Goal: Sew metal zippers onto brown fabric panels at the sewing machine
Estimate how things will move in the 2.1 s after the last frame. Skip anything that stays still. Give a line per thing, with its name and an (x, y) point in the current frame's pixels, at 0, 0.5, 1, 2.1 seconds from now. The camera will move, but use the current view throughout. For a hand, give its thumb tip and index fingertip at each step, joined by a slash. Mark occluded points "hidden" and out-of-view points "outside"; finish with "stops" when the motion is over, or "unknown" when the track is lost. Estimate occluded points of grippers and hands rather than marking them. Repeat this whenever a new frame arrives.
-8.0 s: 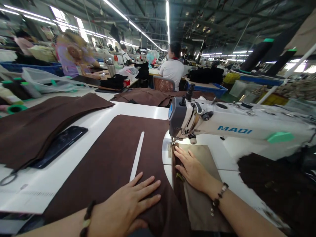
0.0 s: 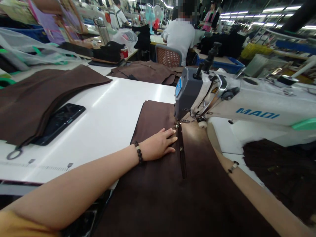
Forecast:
brown fabric panel with pocket slit: (175, 178) (175, 178) (172, 198) (178, 177)
left hand: (175, 151)/(178, 140) outside/(190, 198) (206, 172)/(192, 176) (198, 231)/(196, 193)

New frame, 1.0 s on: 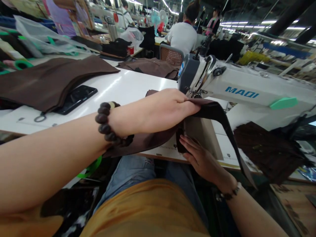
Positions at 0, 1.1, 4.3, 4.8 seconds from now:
brown fabric panel with pocket slit: (173, 128) (177, 132) (176, 151) (176, 151)
left hand: (195, 99)/(187, 118) (189, 157)/(190, 144) (174, 158)/(180, 149) (176, 161)/(183, 148)

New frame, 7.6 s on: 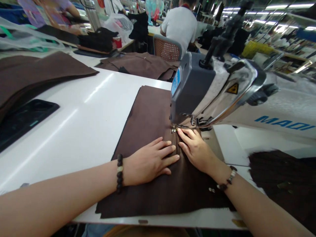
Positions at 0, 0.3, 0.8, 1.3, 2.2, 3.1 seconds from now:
brown fabric panel with pocket slit: (170, 161) (170, 154) (170, 147) (169, 145) (168, 142) (168, 129)
left hand: (172, 172)/(179, 159) (171, 162)/(179, 152) (170, 158)/(176, 151) (176, 171)/(179, 152) (175, 164)/(179, 149) (174, 150)/(176, 139)

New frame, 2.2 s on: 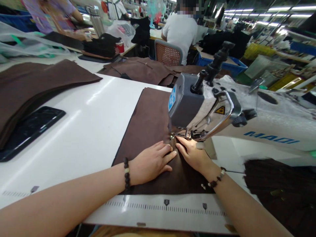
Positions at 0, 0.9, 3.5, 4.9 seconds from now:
brown fabric panel with pocket slit: (167, 148) (166, 135) (207, 152) (211, 156)
metal zipper with tan pocket lining: (208, 146) hidden (201, 189) (201, 199)
left hand: (173, 170)/(176, 155) (172, 156)/(174, 145) (171, 151)/(170, 151) (170, 148)/(172, 152)

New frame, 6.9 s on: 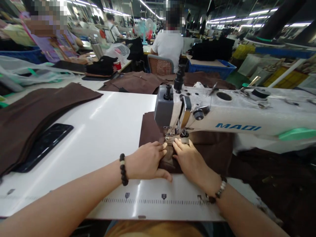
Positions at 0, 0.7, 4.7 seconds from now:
brown fabric panel with pocket slit: (190, 150) (184, 155) (181, 154)
metal zipper with tan pocket lining: (193, 142) (192, 144) (182, 141)
left hand: (172, 176)/(165, 157) (170, 160)/(165, 143) (170, 153)/(164, 141)

